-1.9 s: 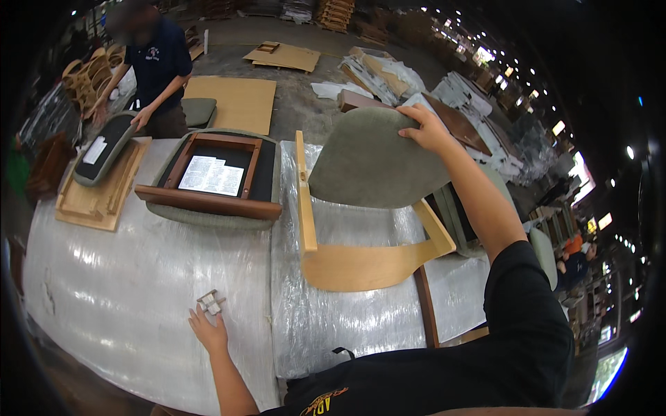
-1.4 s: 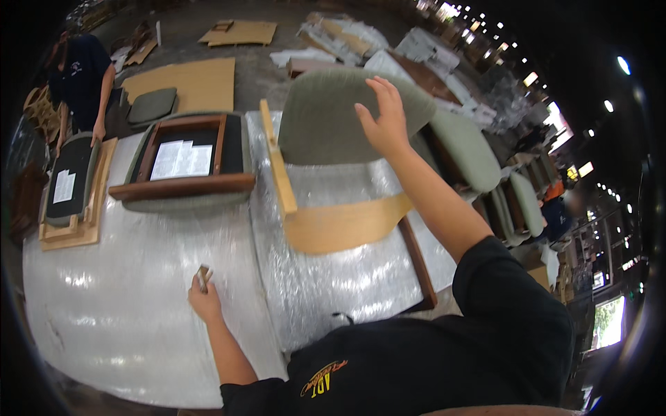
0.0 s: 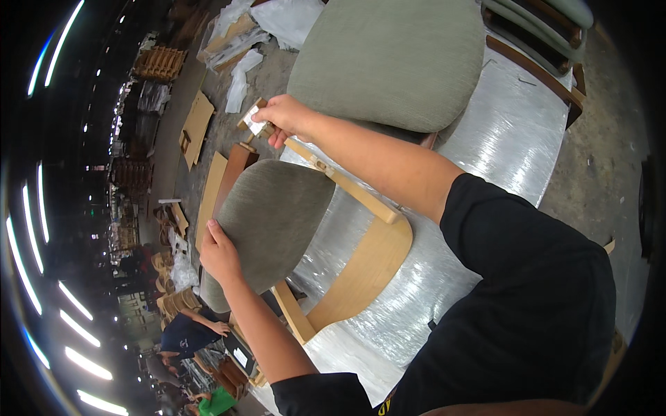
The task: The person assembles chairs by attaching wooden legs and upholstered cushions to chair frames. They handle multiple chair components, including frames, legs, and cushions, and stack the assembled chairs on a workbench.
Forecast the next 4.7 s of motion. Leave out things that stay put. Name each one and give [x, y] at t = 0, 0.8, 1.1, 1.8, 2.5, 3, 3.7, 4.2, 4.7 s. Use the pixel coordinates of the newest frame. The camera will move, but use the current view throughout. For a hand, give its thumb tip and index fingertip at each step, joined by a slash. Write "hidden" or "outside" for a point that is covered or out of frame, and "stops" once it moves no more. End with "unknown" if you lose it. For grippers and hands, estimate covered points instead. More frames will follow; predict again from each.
green cushioned seat with dark wooden frame: [271, 224] [263, 227] [247, 241] [246, 274] [247, 271] [244, 282] [190, 301] outside outside
small wooden peg gauge with white label: [256, 121] [249, 134] [261, 88] [209, 306] [206, 291] [208, 306] [288, 342] [353, 340] [351, 347]
left hand: [210, 220]/[212, 224] [220, 223]/[218, 227] [221, 220]/[219, 221] [205, 312]/[210, 304] [201, 292]/[210, 287] [204, 302]/[210, 299] [286, 339]/[277, 341] [346, 347]/[340, 352] [346, 331]/[376, 309]
right hand: [255, 117]/[262, 120] [253, 136]/[258, 136] [259, 80]/[265, 91] [202, 258]/[202, 234] [205, 253]/[211, 235] [231, 269]/[213, 254] [124, 285]/[112, 254] unknown

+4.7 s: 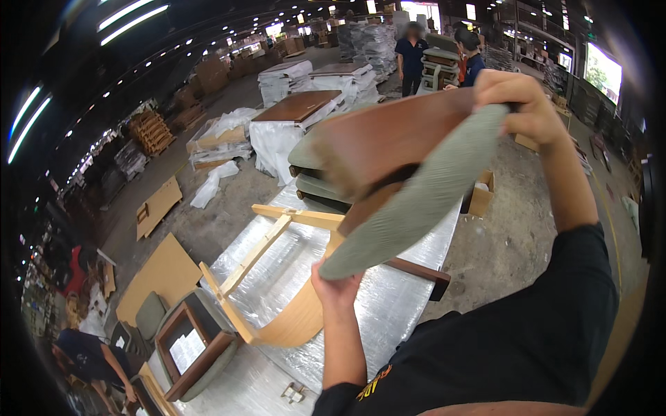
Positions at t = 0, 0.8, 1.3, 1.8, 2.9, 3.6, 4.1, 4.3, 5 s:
green cushioned seat with dark wooden frame: [411, 177] [346, 133] stops
green cushioned seat with dark wooden frame: [191, 348] [191, 348] [191, 348] [184, 351] [225, 236] [235, 236] [243, 234] [238, 236] [259, 204]
small wooden peg gauge with white label: [293, 393] [293, 393] [293, 393] [293, 393] [293, 393] [293, 393] [293, 393] [292, 394] [310, 163]
left hand: [317, 256]/[340, 235] [290, 134]/[289, 128] [317, 229]/[318, 221] outside [212, 303]/[192, 300] [225, 284]/[216, 286] [281, 388]/[275, 392] [305, 391]/[289, 394] [257, 230]/[235, 214]
right hand: [491, 131]/[484, 108] [406, 143]/[398, 137] [401, 147]/[401, 141] [206, 358]/[198, 352] [205, 187]/[225, 175] [217, 200]/[227, 193] [228, 185]/[234, 183] [222, 159]/[227, 162] [309, 165]/[309, 161]

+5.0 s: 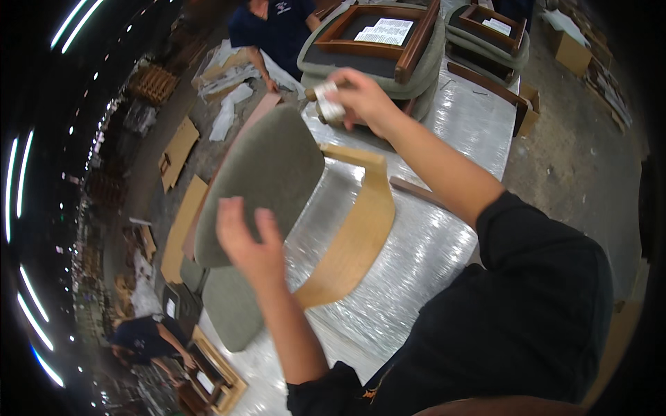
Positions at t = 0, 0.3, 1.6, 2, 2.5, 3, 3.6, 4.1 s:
green cushioned seat with dark wooden frame: [265, 177] [266, 174] [226, 231] [233, 229] [233, 229] [229, 228] [215, 223] [271, 52]
small wooden peg gauge with white label: [328, 102] [285, 82] [164, 284] [180, 268] [180, 271] [184, 256] [249, 297] [302, 235]
left hand: [270, 215]/[238, 199] [212, 166]/[211, 180] [168, 281]/[165, 284] [182, 265]/[177, 263] [184, 267]/[179, 262] [188, 247]/[180, 250] [260, 289]/[243, 291] [307, 228]/[296, 231]
right hand: [327, 102]/[327, 93] [283, 77]/[281, 75] [199, 205]/[184, 180] [229, 194]/[216, 175] [229, 194]/[216, 176] [226, 199]/[211, 182] [208, 179]/[193, 167] unknown

